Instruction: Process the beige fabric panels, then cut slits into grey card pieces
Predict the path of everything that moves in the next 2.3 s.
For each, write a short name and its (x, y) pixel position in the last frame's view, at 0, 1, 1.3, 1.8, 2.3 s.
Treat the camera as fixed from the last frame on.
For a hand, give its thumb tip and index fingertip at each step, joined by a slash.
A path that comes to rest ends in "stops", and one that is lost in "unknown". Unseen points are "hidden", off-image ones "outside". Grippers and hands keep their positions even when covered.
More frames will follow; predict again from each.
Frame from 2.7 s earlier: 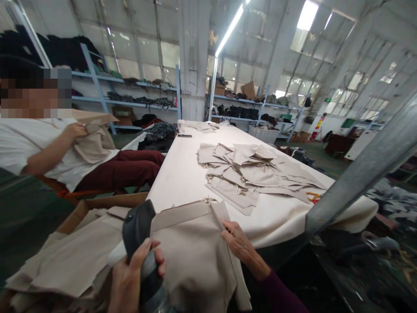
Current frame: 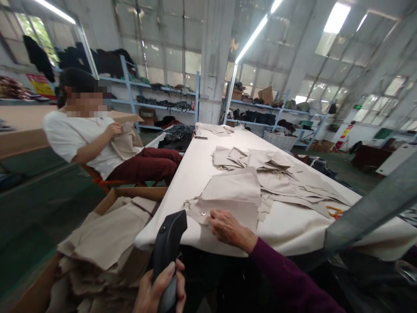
black handheld thread trimmer: (167, 256) (193, 231) (192, 233) (199, 234) (245, 250)
beige zippered fabric panel: (227, 202) (230, 206) (229, 207) (230, 208) (232, 209)
left hand: (175, 260)/(180, 270) (199, 217)/(200, 227) (201, 225)/(201, 237) (207, 223)/(205, 233) (255, 245)/(253, 261)
right hand: (212, 225)/(210, 222) (220, 218)/(217, 206) (221, 218)/(218, 206) (248, 213)/(241, 204) (258, 236)/(258, 235)

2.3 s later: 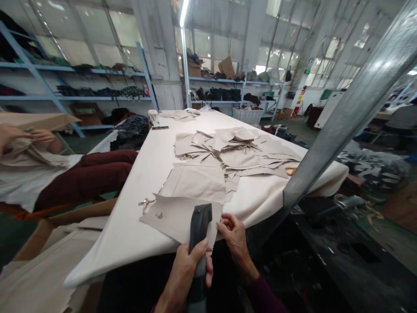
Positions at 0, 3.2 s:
black handheld thread trimmer: (199, 245) (170, 224)
left hand: (208, 236)/(210, 252) (182, 219)/(184, 233)
right hand: (218, 222)/(220, 219) (201, 179)/(194, 175)

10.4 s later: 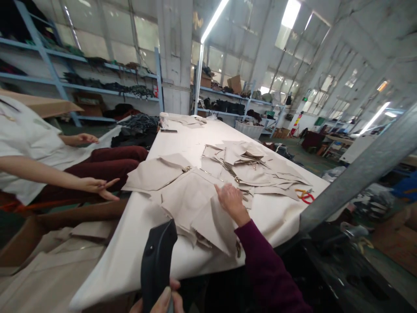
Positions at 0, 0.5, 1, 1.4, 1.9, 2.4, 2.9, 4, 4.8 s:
black handheld thread trimmer: hidden hidden (229, 276) (235, 260) (223, 255) (204, 254) (225, 267) (174, 260) (181, 287)
beige zippered fabric panel: (197, 210) (200, 209) (198, 241) (200, 248) (202, 254) (196, 253) (187, 260) (168, 263) (175, 276)
right hand: (210, 194)/(219, 194) (224, 189)/(227, 189) (247, 211)/(240, 214) (246, 222)/(238, 225) (247, 218)/(239, 220) (244, 223)/(238, 221) (236, 220)/(227, 218) (192, 218)/(183, 209) (211, 230)/(202, 230)

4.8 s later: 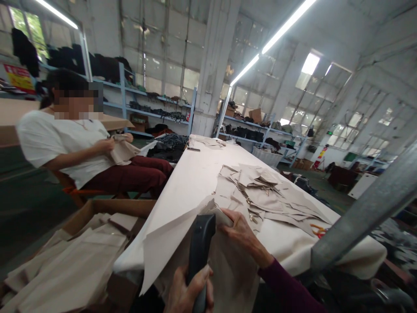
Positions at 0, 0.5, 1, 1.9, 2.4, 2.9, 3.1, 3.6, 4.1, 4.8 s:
black handheld thread trimmer: (200, 257) (178, 254) (168, 275) hidden hidden (187, 266) (192, 258) (222, 258) (233, 249) (228, 256)
beige zippered fabric panel: (195, 252) (232, 206) (214, 216) (220, 214) (223, 209) (209, 217) (208, 221) (201, 225) (207, 226) (202, 228)
left hand: (210, 262)/(210, 274) (191, 260)/(194, 268) (180, 281)/(182, 292) unknown
right hand: (224, 227)/(217, 225) (254, 182)/(253, 174) (231, 242)/(224, 238) (226, 221)/(224, 230) (217, 242)/(211, 260) (209, 261)/(202, 260) (225, 242)/(217, 256) (240, 226)/(238, 239) (243, 233)/(235, 245) (241, 234)/(231, 240)

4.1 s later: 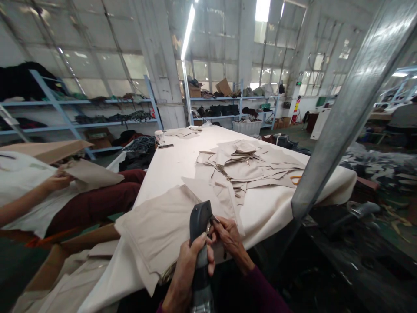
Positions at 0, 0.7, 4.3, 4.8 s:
black handheld thread trimmer: (200, 243) (196, 252) (178, 258) (213, 263)
beige zippered fabric panel: (166, 230) (162, 234) (148, 175) (148, 175)
left hand: (207, 233)/(210, 245) (202, 242)/(207, 256) unknown
right hand: (214, 219)/(210, 234) (213, 220)/(205, 230) (178, 311)/(182, 271) (206, 310)/(206, 291)

